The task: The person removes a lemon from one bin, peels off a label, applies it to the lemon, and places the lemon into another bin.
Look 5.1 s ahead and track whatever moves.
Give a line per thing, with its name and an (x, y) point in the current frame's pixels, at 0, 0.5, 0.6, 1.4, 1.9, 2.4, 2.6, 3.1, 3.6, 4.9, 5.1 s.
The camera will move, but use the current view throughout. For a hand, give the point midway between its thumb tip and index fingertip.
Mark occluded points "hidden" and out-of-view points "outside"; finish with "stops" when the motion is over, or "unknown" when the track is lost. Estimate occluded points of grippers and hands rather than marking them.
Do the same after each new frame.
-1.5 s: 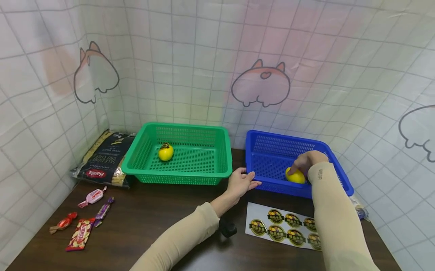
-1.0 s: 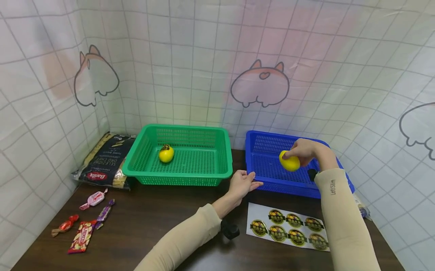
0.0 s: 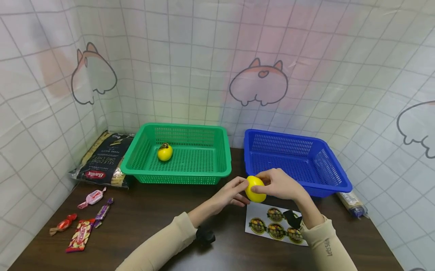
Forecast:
yellow lemon: (256, 189) (245, 202) (244, 204) (233, 211) stops
round black and gold sticker label: (258, 226) (258, 226) (258, 226) (258, 226) (258, 226) (257, 226) (257, 227) (257, 222) (252, 211) (238, 210) (238, 210)
left hand: (247, 180) (245, 194) (243, 197) (233, 204) stops
right hand: (250, 185) (242, 199) (242, 200) (257, 216) (256, 217) (258, 217) (257, 218) (259, 216) (254, 205) (239, 204) (239, 204)

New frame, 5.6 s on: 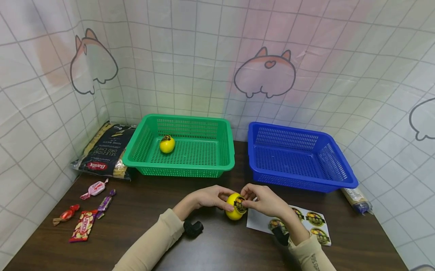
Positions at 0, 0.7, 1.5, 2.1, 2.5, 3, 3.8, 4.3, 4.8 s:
yellow lemon: (235, 207) (234, 207) (233, 207) (232, 208) (231, 208) (231, 208) (231, 208) (230, 201) (226, 192)
round black and gold sticker label: (241, 204) (238, 205) (237, 207) (235, 207) (234, 208) (233, 208) (233, 208) (231, 199) (227, 192)
left hand: (235, 200) (236, 201) (238, 201) (236, 201) (235, 201) (235, 202) (234, 202) (233, 192) (229, 183)

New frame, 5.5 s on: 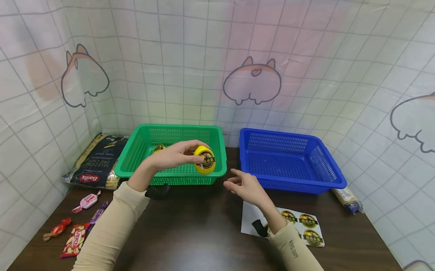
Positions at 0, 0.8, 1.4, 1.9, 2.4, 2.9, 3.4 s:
yellow lemon: (205, 160) (187, 132) (184, 136) (183, 146) (183, 153) (182, 153) (188, 151)
round black and gold sticker label: (207, 160) (190, 133) (188, 135) (186, 145) (186, 152) (186, 151) hidden
left hand: (207, 155) (191, 128) (188, 133) (187, 141) (188, 148) (186, 146) (183, 137)
right hand: (226, 176) (222, 165) stops

